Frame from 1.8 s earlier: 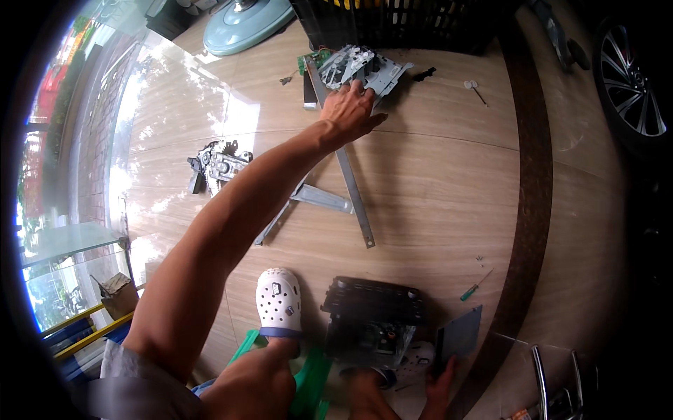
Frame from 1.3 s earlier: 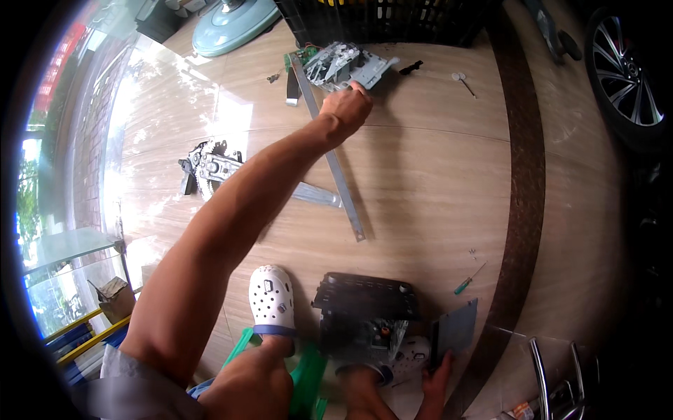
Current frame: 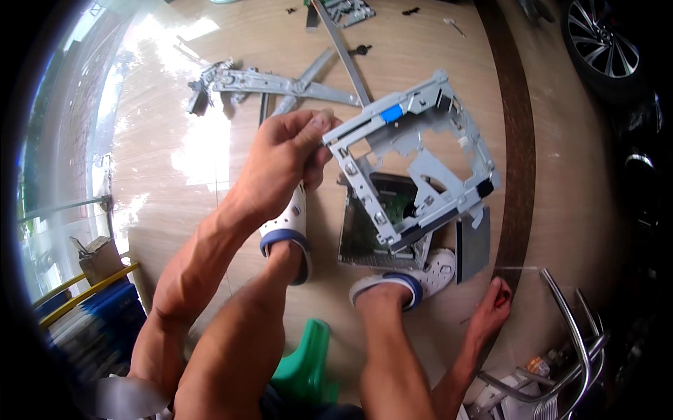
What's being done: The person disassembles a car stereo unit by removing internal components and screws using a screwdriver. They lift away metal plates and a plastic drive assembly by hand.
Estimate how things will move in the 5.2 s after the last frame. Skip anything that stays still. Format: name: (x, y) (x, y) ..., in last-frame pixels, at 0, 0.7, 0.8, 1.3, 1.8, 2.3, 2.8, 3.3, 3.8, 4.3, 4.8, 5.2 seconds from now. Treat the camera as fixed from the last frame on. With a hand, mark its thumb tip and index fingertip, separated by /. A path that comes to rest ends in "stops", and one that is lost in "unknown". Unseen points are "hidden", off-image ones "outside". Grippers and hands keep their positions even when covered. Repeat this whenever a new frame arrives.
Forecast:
silver metal CD drive frame: (412, 160) (405, 253) (404, 249) (406, 226) (407, 219) (415, 203) (406, 204) (400, 208) (402, 216) (410, 220) (413, 213) (428, 209)
red-handled screwdriver: (502, 298) (478, 275) (481, 274) (470, 279) (477, 280) (480, 280) (471, 276) (462, 273) (471, 275) (485, 287) (456, 267) (472, 257)
left hand: (323, 114)/(339, 133) (352, 201)/(352, 220) (350, 202)/(351, 219) (338, 193)/(343, 202) (335, 192)/(338, 203) (337, 186)/(345, 196) (334, 184)/(343, 191) (334, 188)/(343, 198) (341, 187)/(350, 207) (345, 190)/(353, 209) (352, 197)/(361, 209) (372, 227)/(378, 232)
right hand: (496, 280)/(496, 279) (466, 265)/(447, 254) (478, 267)/(447, 254) (449, 269)/(440, 265) (460, 271)/(452, 272) (474, 262)/(462, 259) (472, 260)/(462, 252) (459, 254)/(451, 258) (450, 266)/(446, 267) (448, 268)/(456, 255) (434, 251)/(447, 235) (447, 241)/(452, 234)

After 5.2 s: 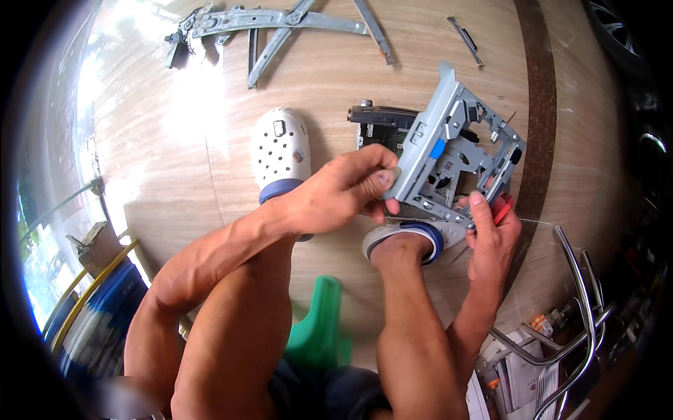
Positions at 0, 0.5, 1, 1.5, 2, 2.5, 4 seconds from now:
silver metal CD drive frame: (459, 152) (452, 178) (448, 183) (448, 209) (434, 172) (419, 171) (418, 174)
red-handled screwdriver: (502, 211) (496, 214) (498, 219) (520, 225) (536, 212) (495, 199) (486, 153)
left hand: (391, 173)/(397, 178) (391, 205)/(393, 204) (388, 189)/(397, 167) (418, 230)/(452, 217) (416, 224)/(421, 183) (406, 203)/(416, 175) (347, 148)/(347, 153)
right hand: (476, 190)/(478, 182) (476, 202)/(473, 192) (473, 208)/(477, 187) (494, 222)/(483, 209) (523, 197)/(499, 188) (477, 186)/(476, 170) (460, 155)/(458, 143)

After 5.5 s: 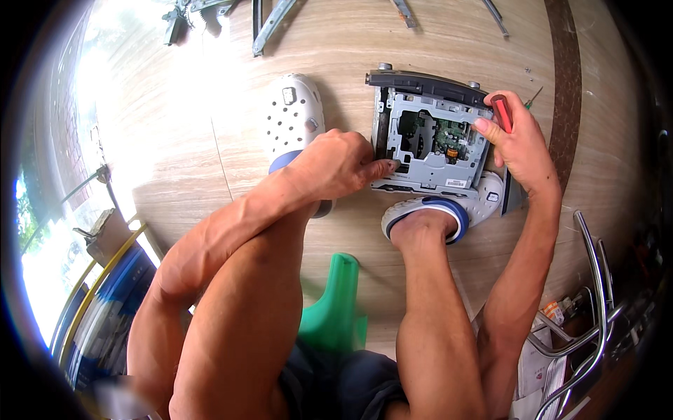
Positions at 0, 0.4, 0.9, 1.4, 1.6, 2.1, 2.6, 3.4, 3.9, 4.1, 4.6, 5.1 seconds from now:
red-handled screwdriver: (503, 113) (517, 138) (449, 176) (432, 157) (443, 165) (426, 156) (428, 152) stops
left hand: (393, 165)/(358, 174) (392, 163)/(360, 173) (379, 136)/(366, 156) (318, 81)/(333, 92) (317, 80)/(333, 92) (318, 80)/(334, 93) (322, 81)/(337, 93) (350, 96)/(353, 91) (345, 97)/(351, 91) (350, 103)/(357, 98) (383, 127)/(368, 109) (383, 128)/(370, 110)
right hand: (474, 120)/(485, 106) (489, 128)/(503, 121) (433, 168)/(445, 146) (422, 159)/(429, 148) (431, 163)/(445, 159) (420, 159)/(433, 152) (417, 153)/(430, 146) (425, 151)/(431, 136) (422, 159)/(430, 143) (417, 160)/(429, 146) (417, 157)/(435, 150) (417, 154)/(435, 150)

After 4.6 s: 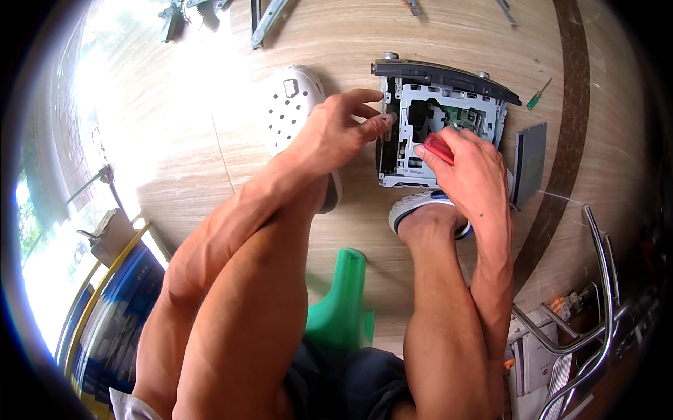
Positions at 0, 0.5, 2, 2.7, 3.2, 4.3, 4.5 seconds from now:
red-handled screwdriver: (440, 149) (441, 145) (439, 141) (440, 142) (432, 138) (425, 137) (433, 141)
right hand: (425, 149)/(444, 142) (425, 146)/(444, 142) (421, 142)/(439, 136) stops

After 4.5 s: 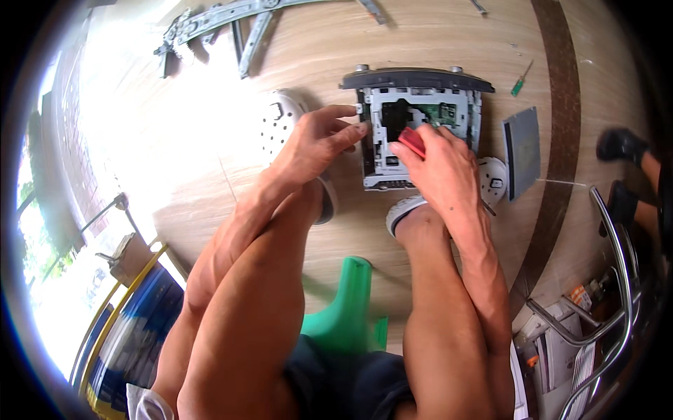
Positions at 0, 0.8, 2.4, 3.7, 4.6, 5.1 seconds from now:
red-handled screwdriver: (413, 143) (418, 140) (499, 182) (483, 183) stops
left hand: (365, 126)/(355, 115) (367, 127)/(354, 117) (405, 155)/(407, 136) (439, 154)/(419, 143) (419, 163)/(424, 143) (361, 118)/(357, 64)
right hand: (398, 146)/(420, 139) (400, 145)/(422, 141) (486, 178)/(493, 176) (463, 183)/(469, 182) (464, 178)/(471, 184) (466, 178)/(473, 183)

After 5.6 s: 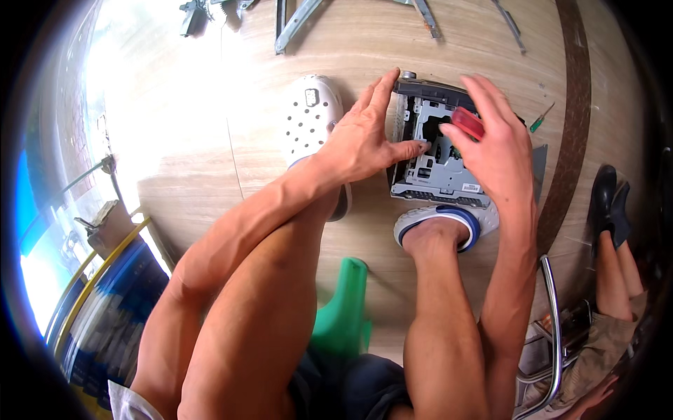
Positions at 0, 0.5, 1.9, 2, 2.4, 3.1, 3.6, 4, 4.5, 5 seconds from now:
red-handled screwdriver: (469, 124) (445, 113) (439, 106) (437, 107) (489, 132) (433, 126) (451, 130) (425, 192) (428, 191) (436, 183)
left hand: (418, 150)/(389, 72) (429, 146)/(386, 79) (421, 140)/(385, 76) (421, 140)/(386, 77) (427, 140)/(390, 80) unknown
right hand: (456, 123)/(471, 82) (437, 115)/(446, 80) (432, 115)/(443, 86) (432, 116)/(442, 86) (480, 140)/(491, 99) (443, 152)/(452, 125) (459, 152)/(469, 129) (430, 207)/(448, 192) (429, 204)/(449, 196) (440, 200)/(457, 189)

